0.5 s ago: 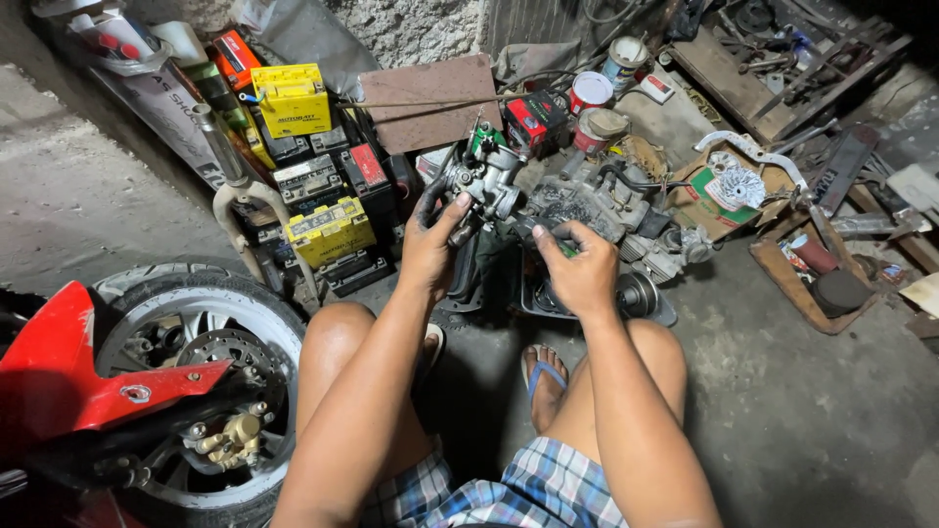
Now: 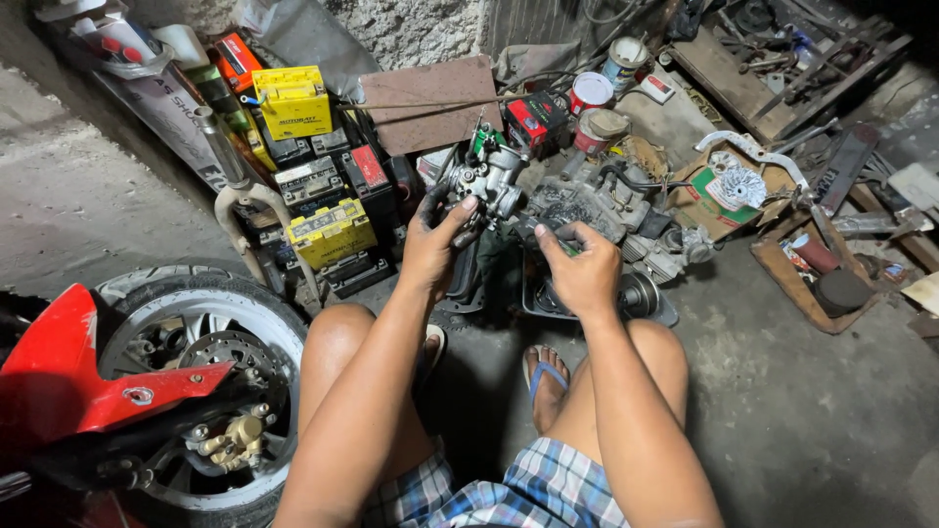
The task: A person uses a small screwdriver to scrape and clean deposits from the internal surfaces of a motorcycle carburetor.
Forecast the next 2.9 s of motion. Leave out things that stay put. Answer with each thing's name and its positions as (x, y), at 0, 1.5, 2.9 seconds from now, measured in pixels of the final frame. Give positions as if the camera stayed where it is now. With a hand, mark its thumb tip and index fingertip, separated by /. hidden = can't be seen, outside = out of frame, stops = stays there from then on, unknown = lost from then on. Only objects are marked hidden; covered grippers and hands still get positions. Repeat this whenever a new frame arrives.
silver carburetor with green cap: (486, 182) (489, 186) (464, 180)
left hand: (473, 199)/(457, 188) (476, 194)/(475, 181) (460, 192)/(431, 177)

